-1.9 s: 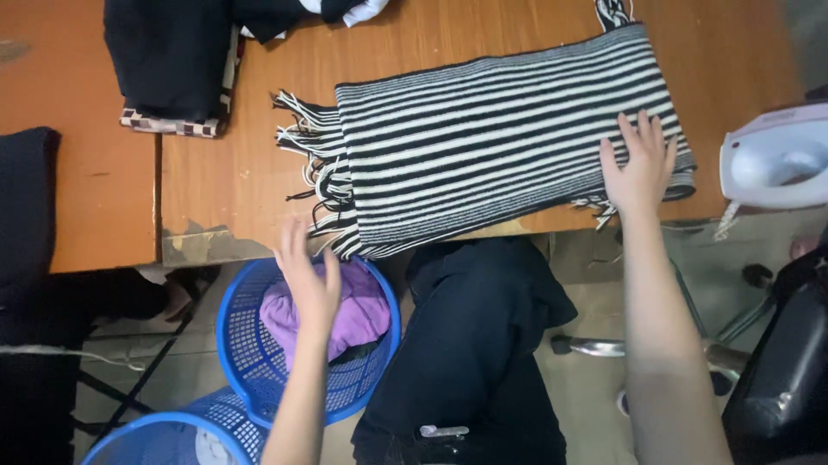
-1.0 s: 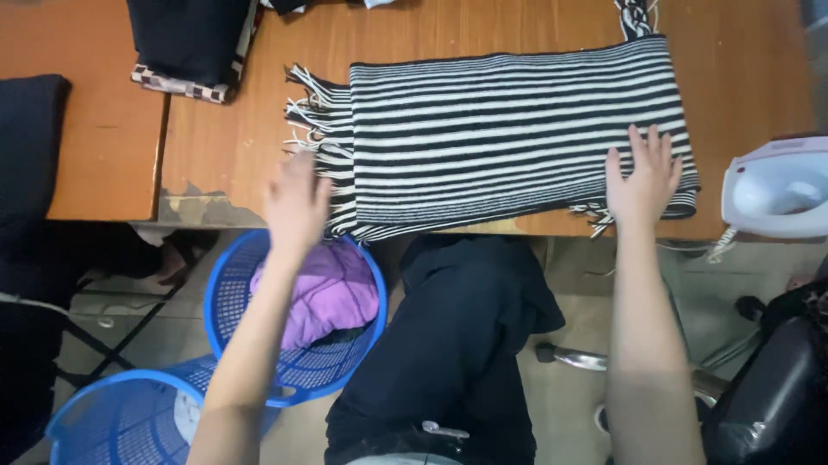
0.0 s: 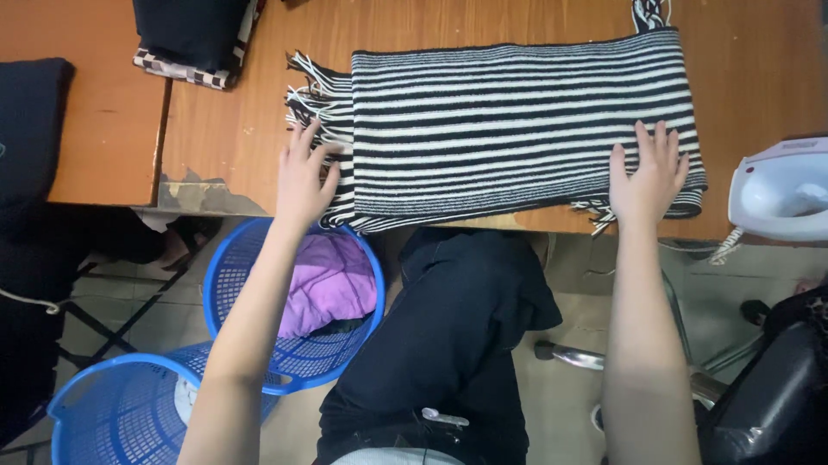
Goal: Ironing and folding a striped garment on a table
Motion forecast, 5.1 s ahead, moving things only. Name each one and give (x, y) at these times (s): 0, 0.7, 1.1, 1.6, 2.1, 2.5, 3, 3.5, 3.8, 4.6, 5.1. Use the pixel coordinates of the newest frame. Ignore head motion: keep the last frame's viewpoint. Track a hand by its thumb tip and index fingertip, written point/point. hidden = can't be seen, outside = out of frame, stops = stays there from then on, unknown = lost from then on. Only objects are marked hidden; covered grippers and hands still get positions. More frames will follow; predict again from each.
left hand: (334, 166)/(339, 151) (291, 139)/(273, 120) (322, 136)/(295, 112) (337, 94)/(318, 60) (325, 108)/(312, 76) (307, 248)/(331, 251) (400, 241)/(402, 235) (420, 254)/(409, 223) (414, 233)/(403, 243) (341, 207)/(343, 201) (277, 178)/(276, 174)

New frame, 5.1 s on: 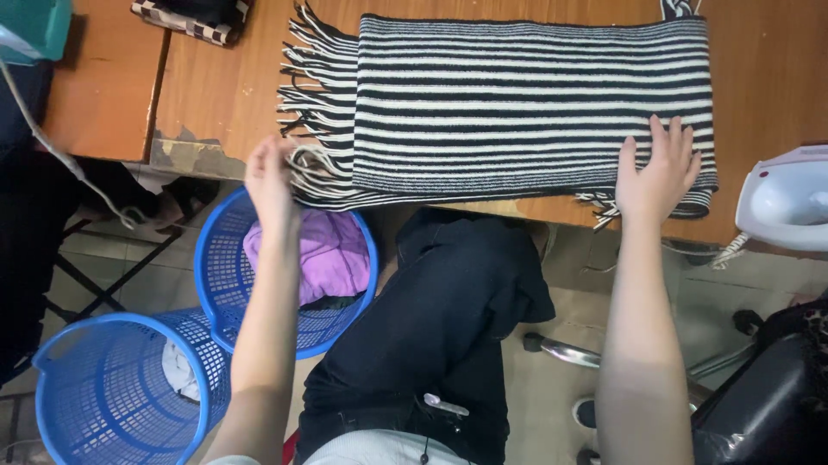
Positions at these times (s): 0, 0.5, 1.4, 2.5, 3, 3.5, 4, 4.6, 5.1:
left hand: (275, 142)/(274, 138) (307, 184)/(293, 171) (392, 227)/(401, 217) (385, 204)/(374, 214) (329, 177)/(339, 173) (307, 162)/(325, 142) (308, 155)/(327, 136) (427, 198)/(419, 150) (316, 141)/(329, 136)

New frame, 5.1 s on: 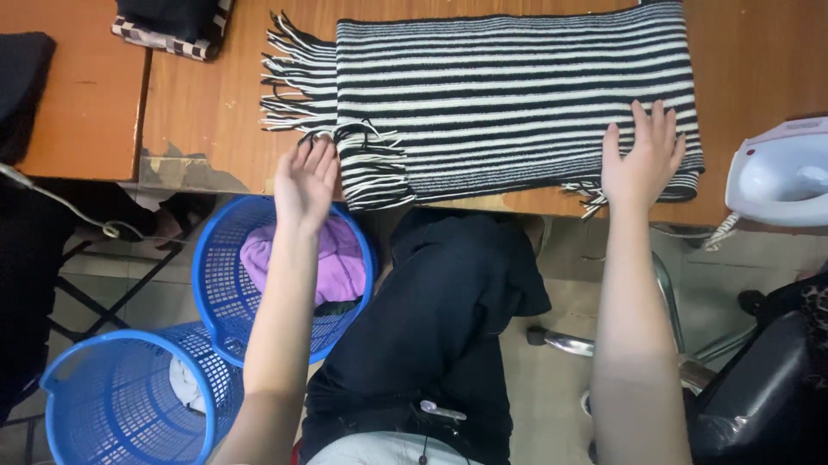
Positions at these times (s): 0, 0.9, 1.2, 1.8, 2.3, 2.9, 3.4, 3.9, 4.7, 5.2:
black and white striped scarf: (505, 106) (513, 106) (511, 107) (513, 109) (521, 107) (520, 109) (515, 109) (504, 109) (480, 83) (467, 91)
left hand: (297, 148)/(310, 143) (419, 150)/(426, 118) (302, 120)/(310, 108) (298, 40)/(310, 37) (388, 50)/(387, 29) (364, 48)/(362, 16) (347, 62)/(326, 34) (347, 99)/(339, 93) (351, 161)/(354, 156) (431, 247)/(427, 237)
right hand: (615, 124)/(633, 105) (616, 126)/(634, 106) (616, 125)/(633, 104) (618, 123)/(635, 105) (619, 124)/(637, 104) (619, 126)/(637, 106) (619, 125)/(637, 105) (616, 128)/(645, 108) (524, 97)/(542, 44) (460, 227)/(462, 215)

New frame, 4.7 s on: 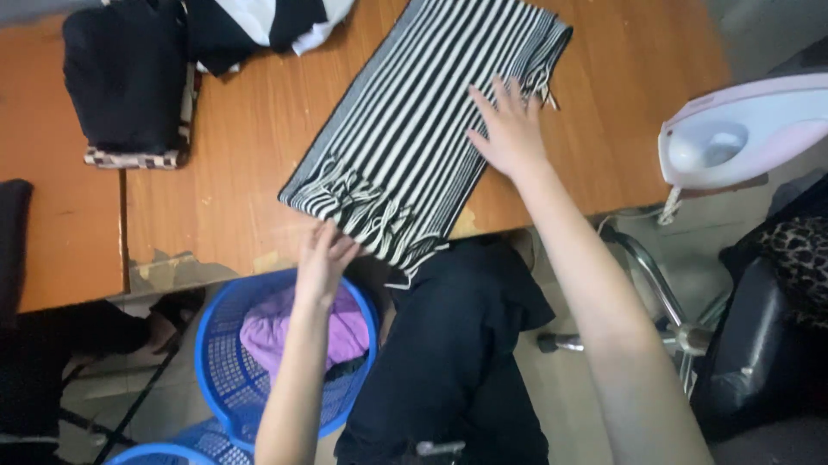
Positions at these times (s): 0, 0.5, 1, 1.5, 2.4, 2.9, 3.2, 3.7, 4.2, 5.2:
black and white striped scarf: (427, 129) (417, 138) (413, 138) (415, 135) (414, 111) (419, 90) (418, 81) (414, 81) (415, 99) (384, 169)
left hand: (331, 222)/(332, 216) (423, 281)/(417, 273) (418, 270)/(420, 268) (407, 226)/(404, 199) (347, 221)/(334, 206) (302, 188)/(294, 174) (304, 187)/(287, 171) (292, 173)/(281, 170) (290, 200)/(285, 208) (282, 310)/(279, 289)
right hand: (467, 132)/(469, 87) (443, 255)/(442, 244) (426, 292)/(408, 243) (404, 246)/(414, 218) (375, 101)/(378, 105) (386, 38)/(387, 40) (382, 20)/(383, 22) (351, 149)/(342, 97) (365, 200)/(350, 162) (332, 280)/(328, 242)

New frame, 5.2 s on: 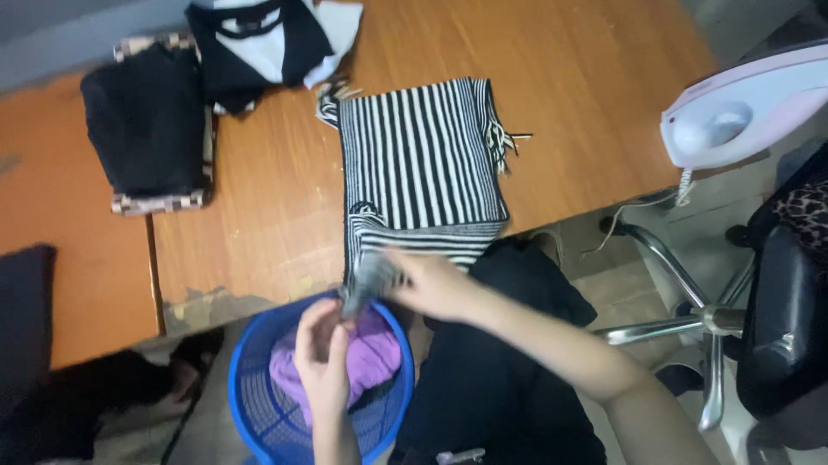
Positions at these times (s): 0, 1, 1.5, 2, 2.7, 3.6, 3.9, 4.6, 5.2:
black and white striped scarf: (420, 181) (424, 153) (448, 146) (423, 171) (428, 202) (422, 196) (420, 195) (420, 195) (424, 188)
left hand: (340, 327)/(333, 308) (378, 278)/(380, 267) (398, 291)/(397, 278) (370, 284)/(354, 268) (358, 210)/(322, 194) (386, 162)/(382, 132) (383, 150)/(354, 126) (375, 124)/(364, 128) (351, 232)/(340, 225)
right hand: (381, 294)/(372, 258) (453, 224)/(433, 182) (419, 219)/(398, 175) (382, 174)/(370, 135) (470, 146)/(486, 103) (438, 175)/(438, 153) (440, 175)/(439, 152) (444, 171)/(444, 150) (451, 161)/(449, 140)

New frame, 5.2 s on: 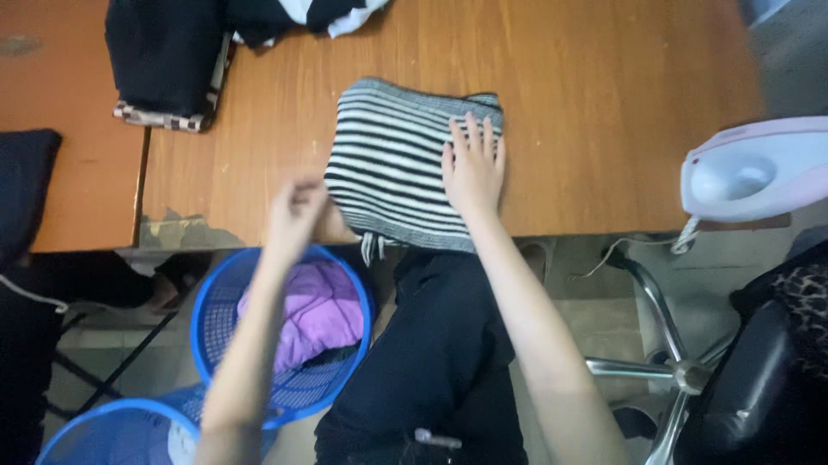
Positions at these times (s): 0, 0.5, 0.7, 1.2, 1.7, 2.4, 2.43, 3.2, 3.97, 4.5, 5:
black and white striped scarf: (414, 165) (410, 167) (412, 168) (408, 171) (408, 170) (408, 159) (409, 157) (402, 155) (407, 157) (410, 147) (435, 162)
left hand: (327, 191)/(321, 181) (384, 260)/(368, 247) (385, 262)/(375, 251) (386, 258)/(395, 263) (385, 234)/(396, 231) (370, 179)/(374, 175) (367, 177)/(372, 175) (348, 223)/(362, 217) (340, 180)/(346, 181) (320, 132)/(321, 139) (452, 243)/(444, 200)
right hand: (447, 144)/(452, 122) (374, 264)/(372, 218) (396, 262)/(394, 226) (404, 237)/(404, 232) (399, 237)/(398, 232) (390, 246)/(391, 240) (390, 245)/(391, 237) (398, 239)/(405, 229) (377, 272)/(379, 263) (431, 183)/(439, 154) (464, 179)/(455, 159)

